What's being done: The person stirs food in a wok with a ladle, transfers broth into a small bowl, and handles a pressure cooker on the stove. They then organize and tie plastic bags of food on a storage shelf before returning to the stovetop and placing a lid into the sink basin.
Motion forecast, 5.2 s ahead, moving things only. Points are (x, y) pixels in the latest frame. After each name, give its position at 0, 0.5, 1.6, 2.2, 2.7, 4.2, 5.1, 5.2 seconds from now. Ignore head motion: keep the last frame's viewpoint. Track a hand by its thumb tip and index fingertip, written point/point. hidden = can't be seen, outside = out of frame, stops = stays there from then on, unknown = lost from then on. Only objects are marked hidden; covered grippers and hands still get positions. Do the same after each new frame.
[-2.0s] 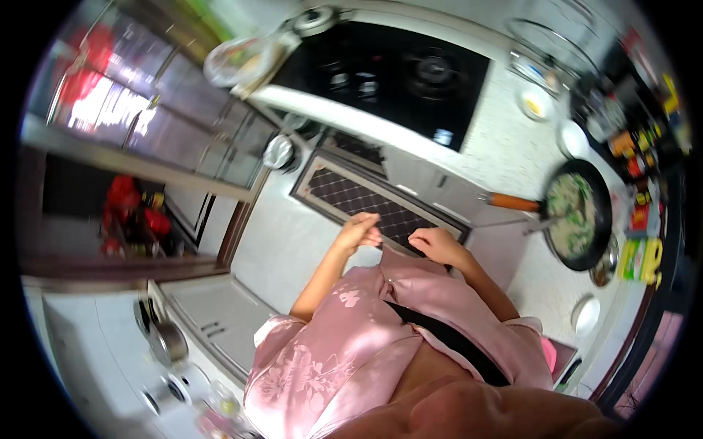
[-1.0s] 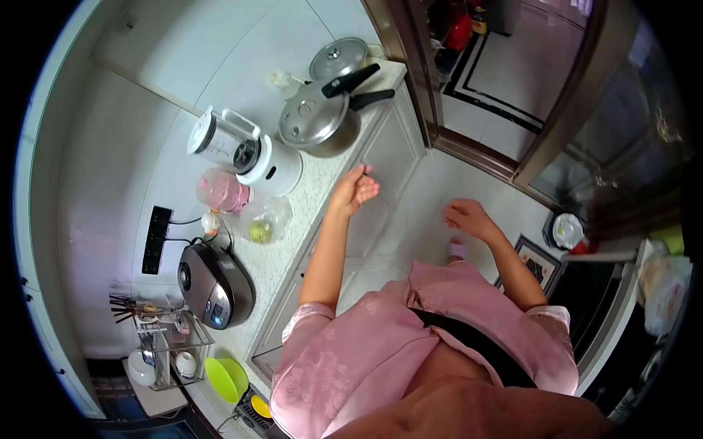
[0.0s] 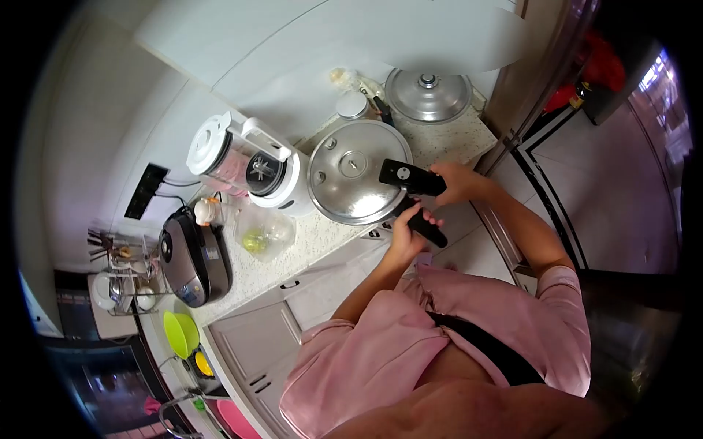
steel pressure cooker pot: (360, 184) (382, 210) outside outside outside outside stops
pressure cooker lid with black handle: (358, 171) (390, 176) outside outside hidden outside stops
left hand: (417, 205)/(420, 201) (402, 279)/(409, 262) outside outside outside outside outside outside
right hand: (440, 200)/(432, 179) (474, 261)/(470, 235) outside outside outside outside outside outside

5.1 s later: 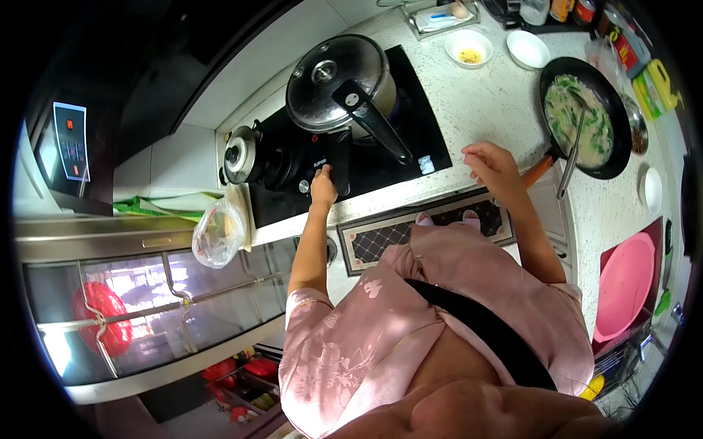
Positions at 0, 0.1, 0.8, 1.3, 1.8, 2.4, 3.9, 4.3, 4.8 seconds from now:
small empty white bowl: (528, 49) (528, 49) (528, 49) (528, 49) (528, 49) (528, 49) (528, 49) (525, 46) (515, 64)
left hand: (331, 175)/(330, 168) (333, 175)/(331, 169) (341, 176)/(328, 174) (341, 177)/(330, 175) (341, 179)/(329, 175) (342, 177)/(331, 170) (427, 189)/(426, 191) (412, 215)/(409, 216) (398, 221)/(397, 222)
right hand: (469, 158)/(465, 155) (469, 162)/(466, 158) (475, 167)/(472, 165) (475, 171)/(473, 167) (476, 170)/(472, 166) (475, 168)/(472, 164) (509, 94)/(508, 84) (512, 64)/(529, 27) (506, 80)/(508, 37)

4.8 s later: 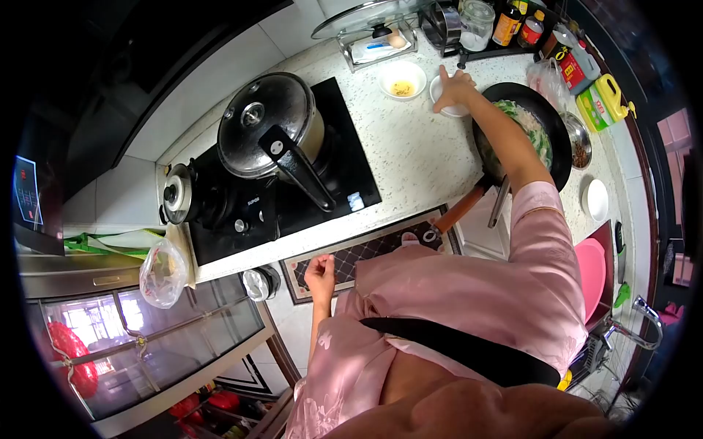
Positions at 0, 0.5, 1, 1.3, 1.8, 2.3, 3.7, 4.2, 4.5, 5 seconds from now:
small empty white bowl: (448, 95) (387, 148) (375, 162) (375, 162) hidden hidden hidden hidden hidden hidden
clear plastic bag of yellowish grain: (163, 273) (163, 273) (163, 273) (163, 273) (151, 282) (128, 307) (227, 438) outside outside (214, 423)
left hand: (331, 258)/(330, 259) (308, 277)/(306, 277) (244, 326)/(246, 327) (191, 321)/(194, 319) (152, 303)/(155, 303) (123, 337)/(125, 333) (232, 427)/(233, 428) (233, 438)/(232, 437) (221, 436)/(225, 435) (218, 424)/(220, 423)
right hand: (438, 112)/(444, 66) (398, 158)/(399, 108) (176, 296)/(170, 286) (177, 264)/(183, 240) (153, 261)/(148, 249) (117, 273)/(111, 269) (215, 430)/(218, 430) outside (215, 437)/(219, 430) (187, 405)/(189, 404)

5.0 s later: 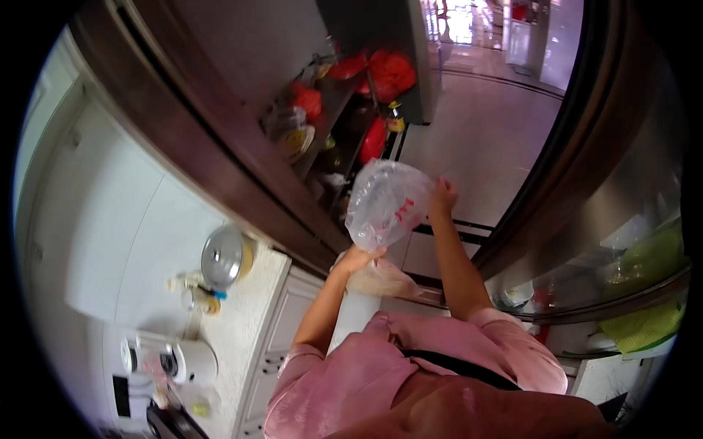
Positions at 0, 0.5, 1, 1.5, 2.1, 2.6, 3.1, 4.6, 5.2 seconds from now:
clear plastic bag of yellowish grain: (384, 225) (390, 172) (439, 131) (488, 83) (506, 51) (531, 40) (525, 24) (575, 42) (579, 44)
left hand: (384, 249)/(383, 243) (379, 179)/(378, 174) (426, 144)/(428, 140) (478, 82)/(481, 81) (494, 60)/(493, 59) (520, 31)/(522, 33) (527, 21)/(526, 22) (569, 42)/(569, 42) (580, 46)/(581, 46)
right hand: (438, 175)/(435, 177) (413, 193)/(410, 187) (505, 124)/(516, 118) (496, 102)/(494, 103) (522, 60)/(525, 59) (524, 66)/(524, 68) (536, 35)/(536, 34) (571, 42)/(573, 41) (583, 48)/(584, 47)

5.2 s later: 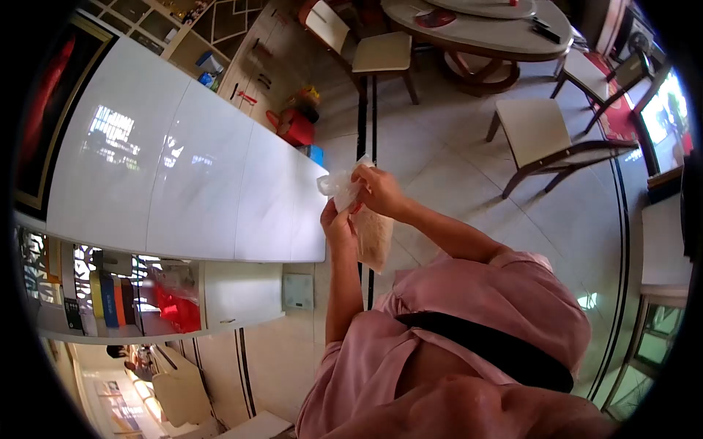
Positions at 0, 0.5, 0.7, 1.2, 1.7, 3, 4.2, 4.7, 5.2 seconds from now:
clear plastic bag of yellowish grain: (366, 219) (333, 129) (321, 106) (296, 79) (278, 54) outside outside (310, 9) (309, 21)
light wooden cabinet door with red tassel: hidden hidden hidden hidden (288, 37) (288, 37) (292, 33) (304, 28) (303, 26)
left hand: (350, 202)/(345, 189) (322, 111)/(324, 115) (293, 92)/(303, 97) (282, 67)/(286, 71) (260, 62)/(266, 61) outside (299, 15)/(299, 19) (322, 5)/(319, 11) (319, 8)/(320, 11)
right hand: (360, 190)/(355, 177) (328, 105)/(326, 99) (308, 85)/(314, 83) (285, 73)/(292, 73) (264, 49)/(265, 48) outside outside (310, 7)/(310, 9) (302, 23)/(304, 23)

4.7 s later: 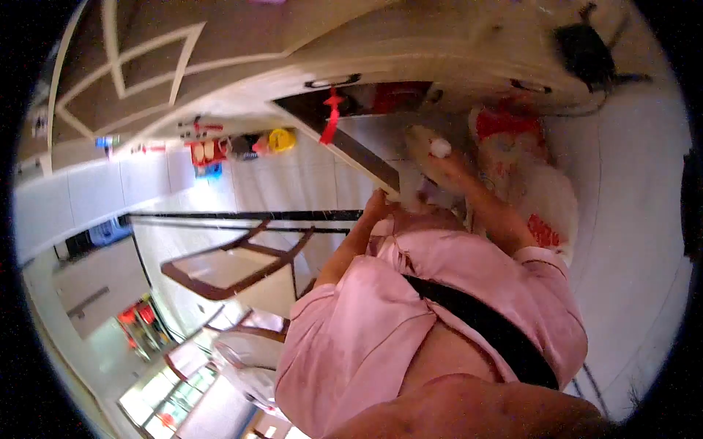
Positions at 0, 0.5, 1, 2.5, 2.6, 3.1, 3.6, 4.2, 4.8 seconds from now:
clear plastic bag of yellowish grain: (428, 154) (364, 160) (324, 103) hidden hidden hidden hidden hidden hidden
light wooden cabinet door with red tassel: (343, 148) (296, 173) (289, 173) (292, 150) stops
light wooden cabinet door with black handle: (461, 99) (461, 99) (461, 99) (461, 99) (461, 99) (461, 99) (449, 94) (479, 121) (469, 106)
white plastic bag with red print: (544, 209) hidden hidden (537, 219) (534, 217) (507, 221) (385, 162) (368, 131) (400, 86)
left hand: (399, 206)/(387, 192) (318, 232)/(311, 230) (295, 236)/(285, 232) (491, 225)/(491, 210) (499, 226)/(498, 211) (518, 245)/(546, 224) (378, 172)/(378, 160) (356, 118)/(352, 111) (418, 65)/(417, 59)
right hand: (430, 159)/(435, 151) (360, 142)/(364, 143) (314, 85)/(319, 84) (543, 255)/(572, 253) (553, 247)/(571, 245) (547, 259)/(555, 253) (420, 130)/(419, 116) (434, 134)/(436, 120) (430, 133)/(431, 118)

